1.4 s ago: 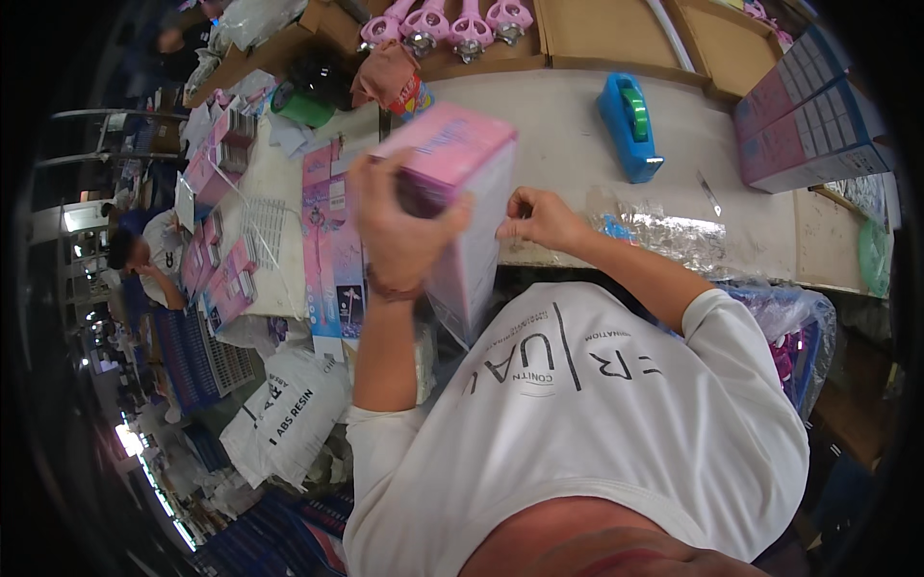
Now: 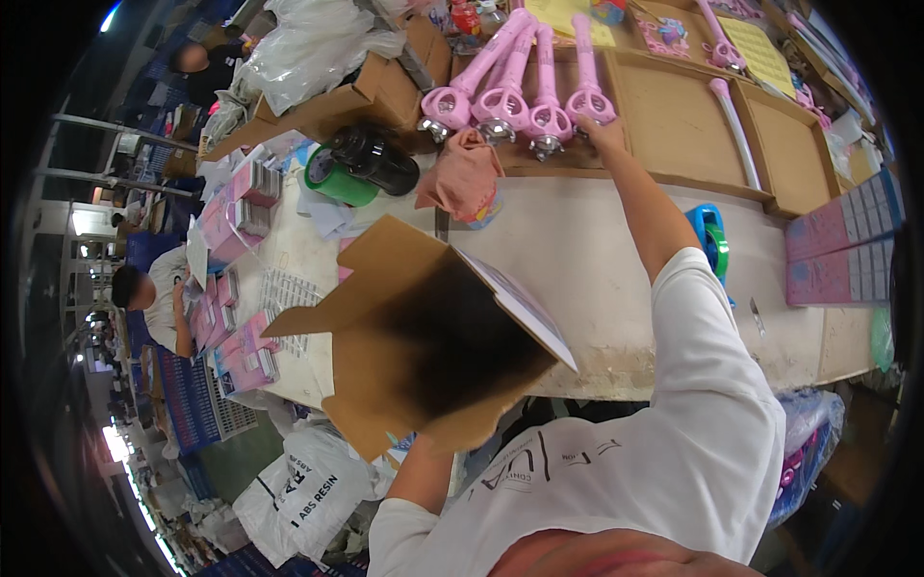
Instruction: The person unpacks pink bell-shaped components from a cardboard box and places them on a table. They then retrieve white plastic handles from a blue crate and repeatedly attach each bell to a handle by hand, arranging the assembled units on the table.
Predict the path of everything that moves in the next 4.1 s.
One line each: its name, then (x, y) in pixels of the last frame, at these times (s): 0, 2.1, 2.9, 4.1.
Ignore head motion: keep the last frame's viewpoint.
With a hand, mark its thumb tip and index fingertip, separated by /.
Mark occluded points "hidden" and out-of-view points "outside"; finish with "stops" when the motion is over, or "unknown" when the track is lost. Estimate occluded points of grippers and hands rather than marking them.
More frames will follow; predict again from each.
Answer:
pink and blue cardboard product box: (433, 332) (677, 415) (636, 470) (582, 507)
pink crown-topped toy wand: (588, 87) (844, 274) (695, 554) (619, 493)
left hand: (494, 371)/(486, 348) (661, 441)/(612, 395) (635, 498)/(622, 476) (553, 547)/(516, 529)

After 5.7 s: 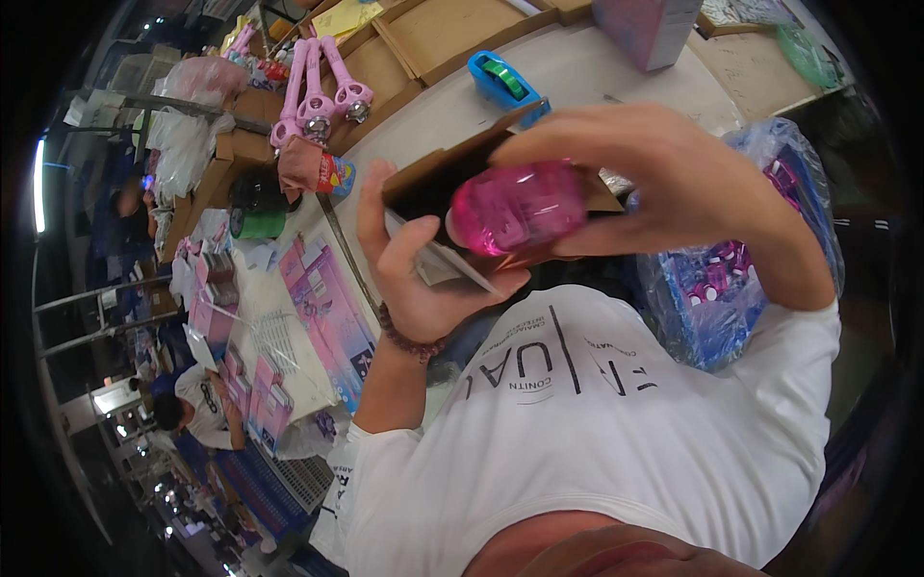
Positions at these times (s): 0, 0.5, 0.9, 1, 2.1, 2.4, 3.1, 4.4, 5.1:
pink and blue cardboard product box: (462, 202) (512, 214) (394, 178) (391, 174) (444, 185) (455, 195) (491, 212) (339, 215) (392, 214)
pink crown-topped toy wand: (471, 156) (475, 159) (479, 163) (476, 153) (419, 191) (381, 232) hidden (340, 144) (297, 208)
translucent magenta bottle: (517, 208) (483, 207) (459, 206) (454, 208) (378, 238) (350, 268) hidden hidden hidden
translucent magenta bottle: hidden hidden hidden hidden (731, 115) (370, 217) hidden (329, 160) (284, 243)
left hand: (525, 276)/(432, 219) (581, 293)/(533, 243) (461, 230)/(347, 195) (455, 215)/(345, 182) (452, 260)/(346, 220) (432, 294)/(328, 256) (413, 329)/(313, 288) (280, 191)/(252, 207) (309, 287)/(248, 251)
right hand: (587, 228)/(530, 164) (506, 252)/(494, 229) (724, 197)/(723, 208) (716, 241)/(718, 248) (755, 107)/(714, 71) (423, 289)/(323, 120) (388, 267)/(399, 253) (506, 13)/(522, 18) outside

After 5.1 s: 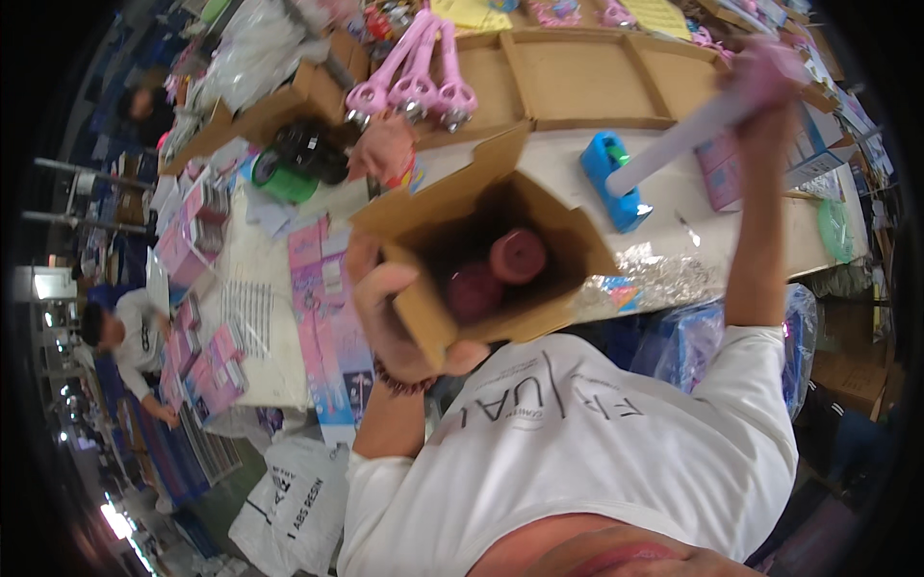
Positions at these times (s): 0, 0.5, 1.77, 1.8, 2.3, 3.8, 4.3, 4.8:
pink and blue cardboard product box: (484, 257) (513, 352) (557, 288) (555, 283) (568, 253) (813, 299) (813, 299) hidden
pink crown-topped toy wand: (517, 257) (515, 346) (583, 317) (584, 316) (607, 283) hidden hidden hidden
translucent magenta bottle: (474, 290) (465, 362) hidden hidden (562, 311) hidden hidden hidden
white handle with pink cap: (700, 127) hidden hidden hidden (578, 233) hidden hidden hidden
left hand: (486, 357)/(402, 269) (503, 419)/(438, 353) (581, 360)/(529, 299) (583, 355)/(531, 295) (586, 327)/(509, 265) (535, 356)/(507, 336) (447, 426)/(432, 416) (531, 512)/(536, 509)

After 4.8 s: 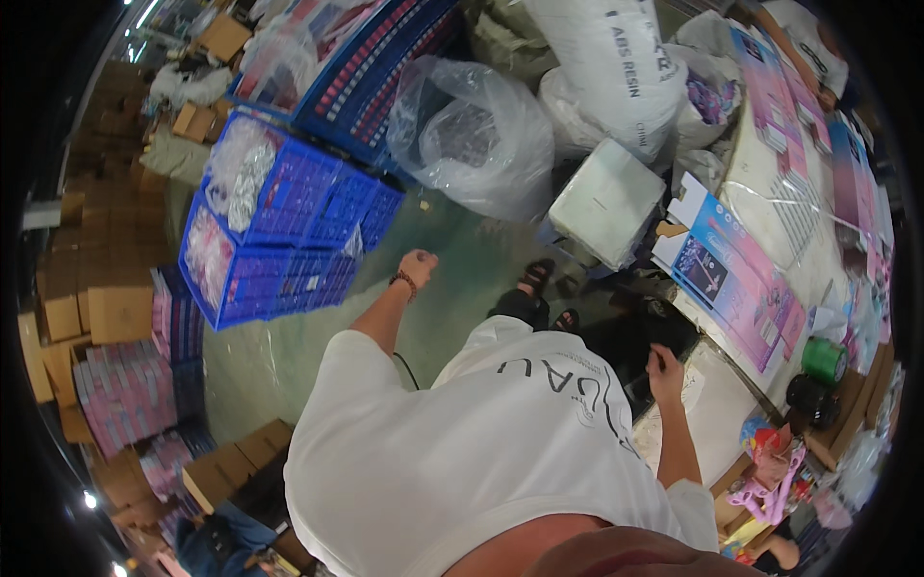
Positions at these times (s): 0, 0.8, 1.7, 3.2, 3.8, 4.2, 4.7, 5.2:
bunch of white handles with pink caps: hidden hidden hidden (402, 24) (395, 41) (402, 40) (393, 42) (392, 44)
left hand: (435, 258)/(430, 260) (367, 264)/(370, 269) (325, 97)/(331, 100) (420, 37)/(414, 32) (382, 58)/(379, 61) (390, 49)/(377, 63) (385, 46)/(385, 55) (385, 44)/(384, 59)
right hand: (654, 354)/(654, 347) (542, 236)/(544, 233) (486, 96)/(489, 97) (393, 5)/(400, 5) (411, 20)/(430, 15) (414, 26)/(440, 17) (389, 36)/(413, 31) (382, 38)/(413, 35)

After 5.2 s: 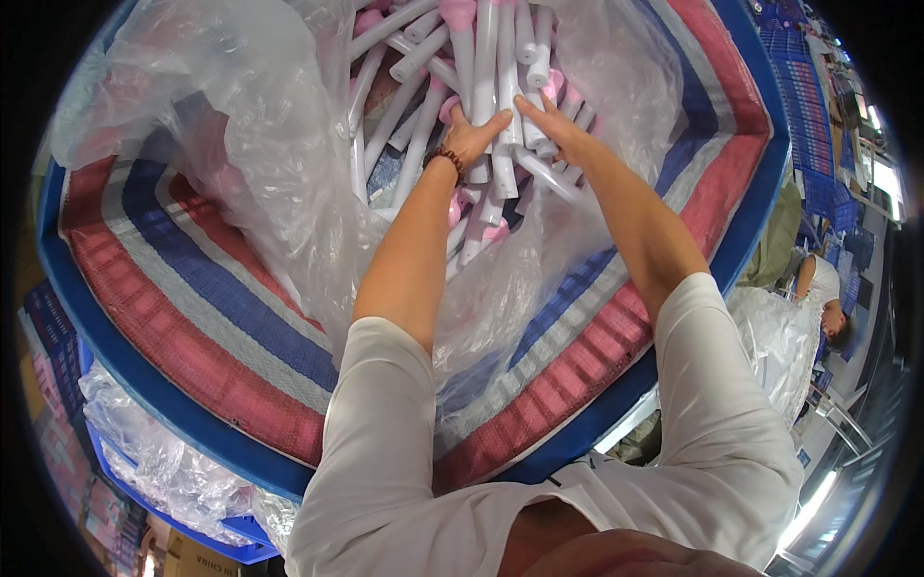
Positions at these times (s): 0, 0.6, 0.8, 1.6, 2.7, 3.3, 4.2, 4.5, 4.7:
bunch of white handles with pink caps: (500, 98) (480, 110) (474, 99) (637, 434) (790, 558) (730, 572) outside (622, 576) (618, 572)
left hand: (509, 119)/(455, 108) (468, 129)/(462, 118) (462, 113)/(466, 114) (561, 493)/(547, 373) unknown
right hand: (514, 102)/(543, 101) (491, 127)/(494, 132) (493, 118)/(479, 132) (642, 515)/(609, 417) unknown

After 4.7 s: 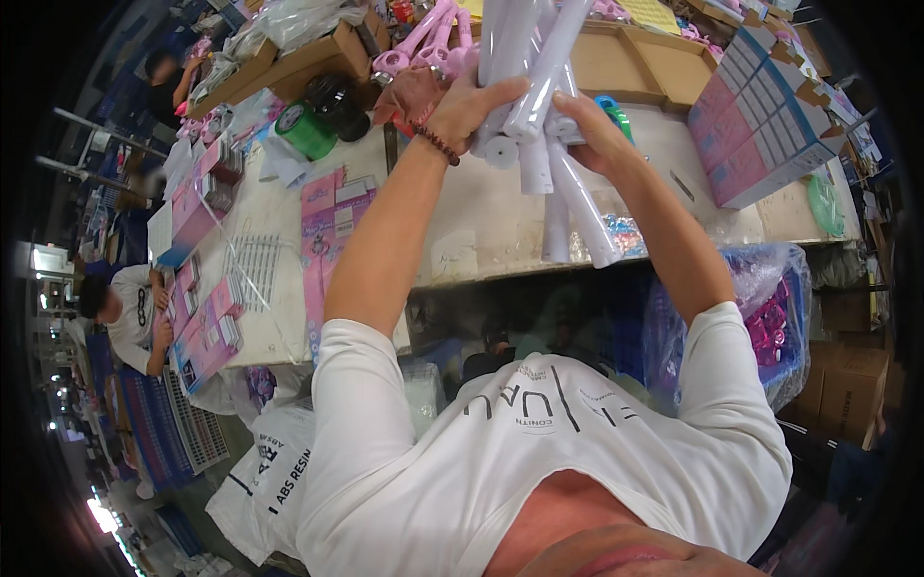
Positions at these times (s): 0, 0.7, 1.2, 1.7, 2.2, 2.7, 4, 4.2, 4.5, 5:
bunch of white handles with pink caps: (534, 101) (533, 180) (528, 179) (531, 187) (530, 183) (526, 186) (526, 186) (526, 186) (526, 186) hidden
left hand: (523, 86)/(518, 73) (534, 194)/(516, 191) (516, 178)/(498, 175) (482, 206)/(457, 198) (487, 194)/(461, 178) (510, 229)/(486, 204) (530, 458)/(526, 457) (522, 464)/(515, 461) (521, 502)/(516, 497) (499, 549)/(497, 545)
right hand: (554, 94)/(535, 91) (553, 205)/(547, 191) (563, 183)/(564, 176) (594, 190)/(599, 185) (592, 192)/(596, 181) (598, 201)/(602, 188) (594, 321)/(594, 318) (587, 330)/(587, 326) (557, 373)/(558, 367) (435, 458)/(438, 449)

